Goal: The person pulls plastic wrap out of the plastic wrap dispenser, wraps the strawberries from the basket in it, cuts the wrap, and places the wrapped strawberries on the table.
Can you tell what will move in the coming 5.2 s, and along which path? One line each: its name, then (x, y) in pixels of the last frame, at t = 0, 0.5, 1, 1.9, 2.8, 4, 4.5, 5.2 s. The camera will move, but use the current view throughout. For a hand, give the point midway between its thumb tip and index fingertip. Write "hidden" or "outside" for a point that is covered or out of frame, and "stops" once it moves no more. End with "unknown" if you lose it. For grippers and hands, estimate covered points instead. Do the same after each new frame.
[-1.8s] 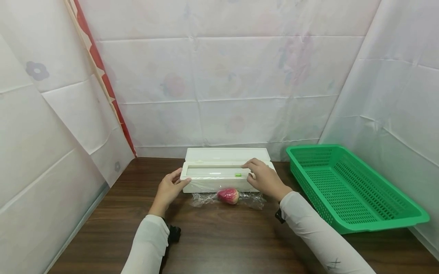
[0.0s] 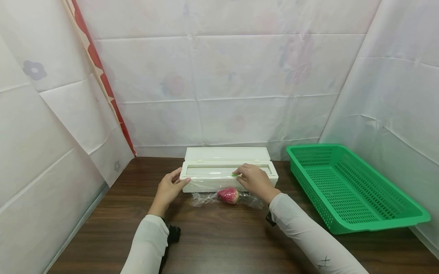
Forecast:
small green cutter slider: (235, 174) (234, 174) (233, 174) (231, 175) (229, 174) (226, 174) (223, 174) (217, 175)
right hand: (229, 177) (229, 177) (229, 177) (227, 177) (225, 174) (220, 178) (218, 177) (216, 176)

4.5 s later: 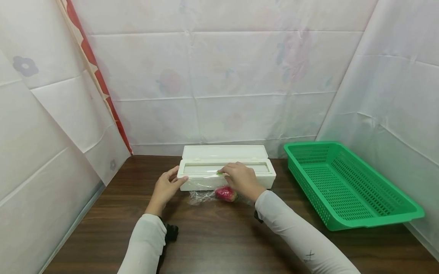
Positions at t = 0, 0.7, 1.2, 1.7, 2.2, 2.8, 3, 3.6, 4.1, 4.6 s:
small green cutter slider: (220, 173) (214, 173) (214, 173) (214, 174) (214, 174) (211, 174) (210, 174) (205, 174) stops
right hand: (215, 175) (213, 174) (212, 177) (212, 170) (208, 176) (206, 176) (206, 176) (204, 175) (203, 174) (199, 176)

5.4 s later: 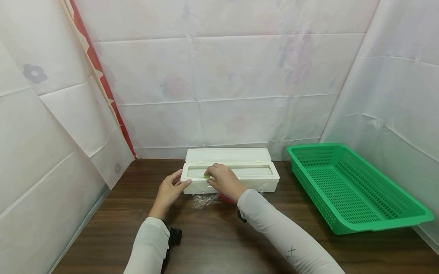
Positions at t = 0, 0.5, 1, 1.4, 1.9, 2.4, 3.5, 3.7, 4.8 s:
small green cutter slider: (206, 177) (205, 177) (201, 177) (198, 177) (197, 177) (196, 177) (193, 177) (192, 177) (186, 177)
right hand: (200, 179) (199, 179) (197, 178) (196, 178) (193, 181) (190, 179) (189, 179) (189, 178) (185, 180)

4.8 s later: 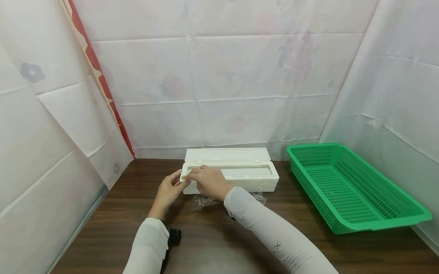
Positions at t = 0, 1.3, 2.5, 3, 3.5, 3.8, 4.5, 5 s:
red strawberry in clear plastic wrap: hidden (228, 197) (230, 195) (229, 195) (230, 203) (231, 212) (231, 219) (231, 215)
left hand: (180, 175) (181, 167) (216, 193) (216, 198) (217, 206) (216, 213) (215, 218) (216, 213)
right hand: (184, 181) (205, 176) (232, 195) (230, 198) (232, 203) (233, 212) (234, 218) (232, 208)

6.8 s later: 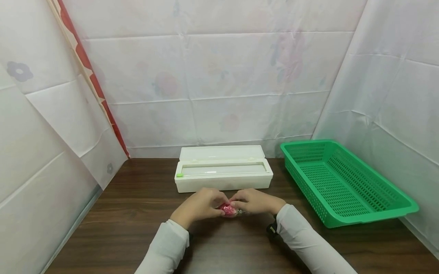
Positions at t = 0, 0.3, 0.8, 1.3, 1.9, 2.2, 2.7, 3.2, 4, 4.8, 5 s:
red strawberry in clear plastic wrap: (228, 210) (229, 209) (228, 207) (228, 206) (227, 205) (227, 206) (227, 206) (226, 206) (226, 183) (226, 174) (226, 173)
left hand: (221, 211) (221, 209) (220, 202) (218, 201) (216, 203) (218, 205) (219, 209) (219, 207) (217, 184) (217, 176) (218, 175)
right hand: (224, 206) (225, 204) (224, 200) (225, 206) (225, 205) (224, 206) (224, 207) (224, 206) (229, 186) (231, 171) (230, 169)

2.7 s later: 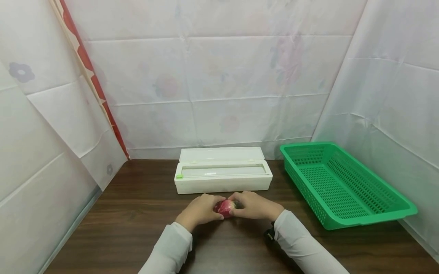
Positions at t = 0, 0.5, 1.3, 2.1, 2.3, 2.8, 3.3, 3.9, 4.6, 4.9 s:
red strawberry in clear plastic wrap: (226, 208) (226, 207) (225, 184) (226, 175) stops
left hand: (219, 210) (219, 208) (216, 186) (217, 177) stops
right hand: (223, 208) (223, 207) (229, 187) (230, 172) (230, 170) (226, 178) (216, 177) (216, 188) (222, 176) (220, 175)

